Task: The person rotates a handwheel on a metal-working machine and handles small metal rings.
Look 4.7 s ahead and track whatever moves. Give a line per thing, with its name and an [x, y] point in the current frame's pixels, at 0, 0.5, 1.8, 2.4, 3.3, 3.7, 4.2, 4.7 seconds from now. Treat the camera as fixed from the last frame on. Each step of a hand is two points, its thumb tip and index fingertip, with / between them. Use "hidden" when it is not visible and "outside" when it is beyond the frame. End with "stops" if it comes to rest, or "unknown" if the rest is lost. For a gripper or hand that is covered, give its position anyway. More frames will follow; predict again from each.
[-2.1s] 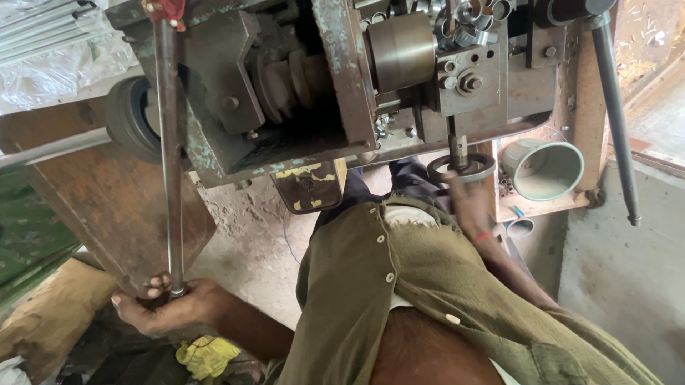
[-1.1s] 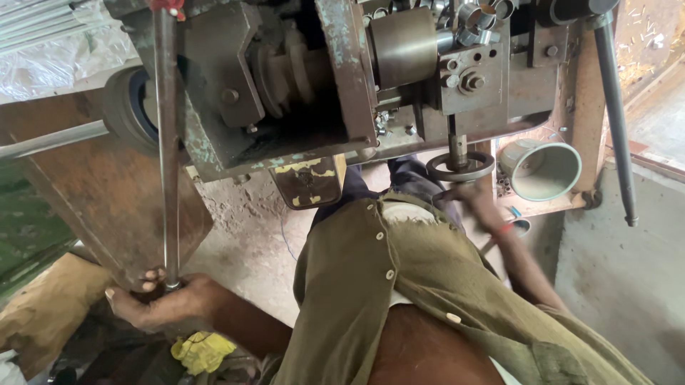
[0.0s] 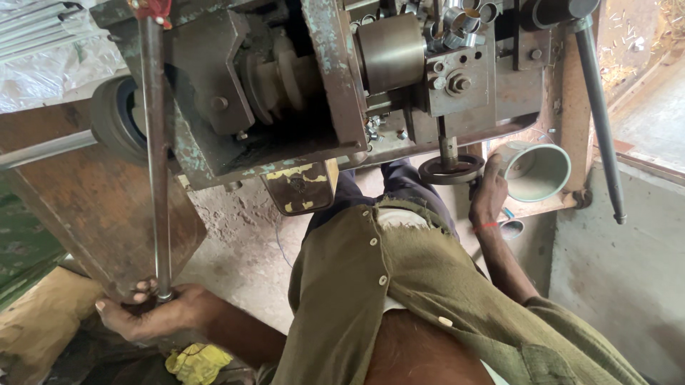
left hand: [109, 314]/[105, 292] [144, 284]/[111, 301] [109, 315]/[106, 291] [157, 279]/[125, 305] [107, 313]/[97, 296] [102, 306]/[104, 292] [113, 316]/[108, 293] [114, 315]/[111, 293]
right hand: [502, 157]/[472, 182] [472, 185]/[462, 189] [499, 160]/[469, 161] [454, 175]/[443, 185] [418, 183]/[413, 179] [421, 189]/[424, 178] [501, 158]/[468, 164] [439, 182]/[441, 171]

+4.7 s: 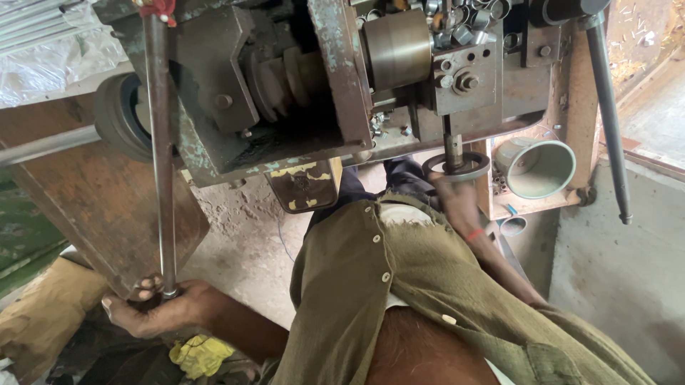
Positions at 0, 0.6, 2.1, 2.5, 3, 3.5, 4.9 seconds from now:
left hand: [116, 313]/[113, 291] [158, 279]/[129, 303] [129, 318]/[109, 299] [144, 288]/[118, 302] [152, 281]/[117, 308] [132, 316]/[116, 297] [133, 304]/[103, 297]
right hand: [443, 179]/[444, 168] [444, 172]/[437, 171] [485, 160]/[464, 180] [484, 176]/[473, 174] [443, 168]/[438, 164] [431, 179]/[426, 177] [437, 189]/[429, 193]

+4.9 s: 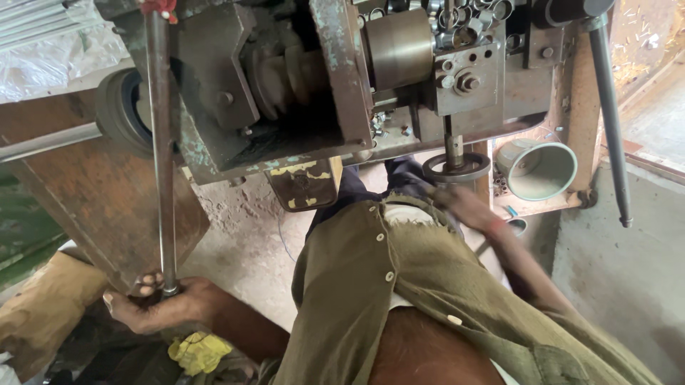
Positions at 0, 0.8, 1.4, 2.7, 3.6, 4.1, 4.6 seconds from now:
black handwheel: [456, 168] [457, 170] [458, 169] [460, 166] [459, 169] [475, 172] [490, 172]
long steel lever with red bracket: [164, 152] [168, 151] [165, 152] [167, 148] [168, 150] [189, 137] [222, 130]
left hand: [138, 298]/[108, 291] [114, 305]/[116, 289] [119, 313]/[115, 290] [143, 283]/[121, 292] [114, 302]/[119, 286] [173, 263]/[126, 277] [157, 265]/[161, 255]
right hand: [442, 191]/[434, 195] [425, 186]/[428, 178] [511, 158]/[476, 171] [455, 185]/[451, 177] [513, 157]/[477, 166] [446, 177]/[445, 173] [480, 176]/[476, 170]

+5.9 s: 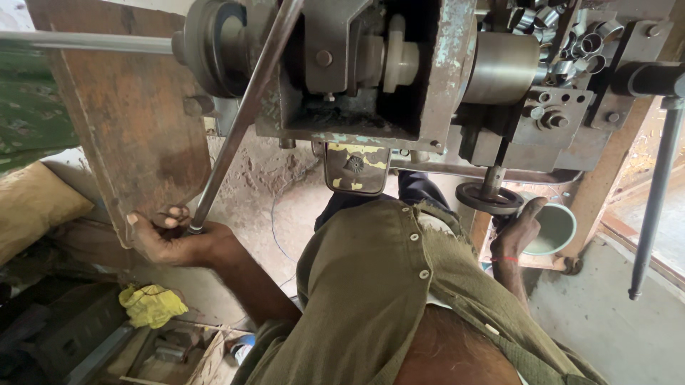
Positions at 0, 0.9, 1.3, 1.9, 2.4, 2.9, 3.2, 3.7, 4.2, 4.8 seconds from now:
black handwheel: [489, 198] [484, 199] [473, 188] [470, 191] [469, 196] stops
long steel lever with red bracket: [248, 107] [253, 102] [218, 111] [211, 102] [215, 96] [210, 98] [219, 97] [214, 98] [203, 103] [216, 95]
left hand: [128, 221]/[155, 226] [152, 228]/[161, 221] [167, 234]/[129, 250] [167, 213]/[117, 235] [156, 212]/[119, 230] [146, 227]/[122, 231] [168, 223]/[135, 238] [141, 213]/[105, 225] [102, 244]/[107, 227] [154, 207]/[118, 224]
right hand: [548, 201]/[505, 201] [469, 204]/[459, 195] [466, 208]/[459, 207] [515, 189]/[484, 185] [524, 192]/[482, 203] [480, 207]/[471, 210] [448, 198]/[445, 197] [480, 205]/[478, 196] [522, 196]/[487, 189] [473, 204]/[470, 198]

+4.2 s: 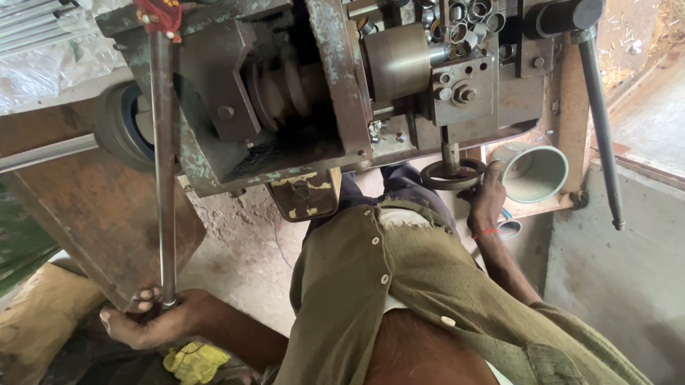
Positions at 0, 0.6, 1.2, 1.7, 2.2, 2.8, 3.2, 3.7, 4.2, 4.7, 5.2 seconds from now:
left hand: [111, 324]/[114, 306] [138, 286]/[108, 312] [147, 294]/[121, 317] [137, 302]/[109, 313] [131, 300]/[95, 314] [133, 303]/[104, 309] [135, 298]/[107, 310] [136, 295]/[107, 312] [141, 315]/[117, 310] [106, 320]/[115, 307] [132, 299]/[104, 311]
right hand: [499, 164]/[467, 163] [455, 182]/[455, 174] [430, 180]/[430, 173] [463, 185]/[455, 181] [494, 164]/[465, 165] [462, 174]/[453, 182] [465, 192]/[454, 192] [422, 184]/[417, 174] [436, 182]/[435, 178] [500, 161]/[467, 166] [415, 180]/[417, 174]

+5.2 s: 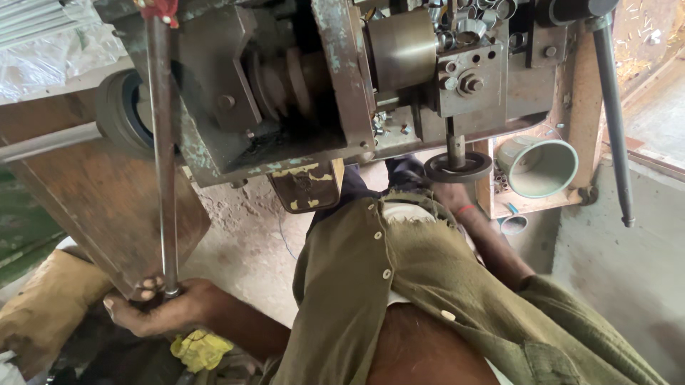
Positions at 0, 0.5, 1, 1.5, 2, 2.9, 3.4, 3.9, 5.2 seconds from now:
black handwheel: [458, 168] [459, 168] [461, 172] [461, 171] [458, 170] [461, 171] [464, 165] [455, 157] [420, 173]
long steel lever with red bracket: [165, 155] [173, 157] [172, 161] [171, 162] [170, 166] [170, 161] [174, 155] [168, 140] [190, 122]
left hand: [140, 287]/[113, 298] [155, 291]/[129, 303] [123, 309]/[129, 295] [120, 312]/[125, 297] [119, 312]/[128, 297] [126, 308]/[129, 292] [124, 299]/[131, 288] [139, 287]/[131, 271] [204, 225]/[220, 211]
right hand: [424, 175]/[426, 168] [452, 172]/[448, 167] [467, 189]/[453, 187] [484, 178]/[472, 178] [502, 162]/[473, 159] [514, 160]/[483, 186] [458, 165]/[455, 164] [474, 182]/[466, 184] [460, 75]/outside

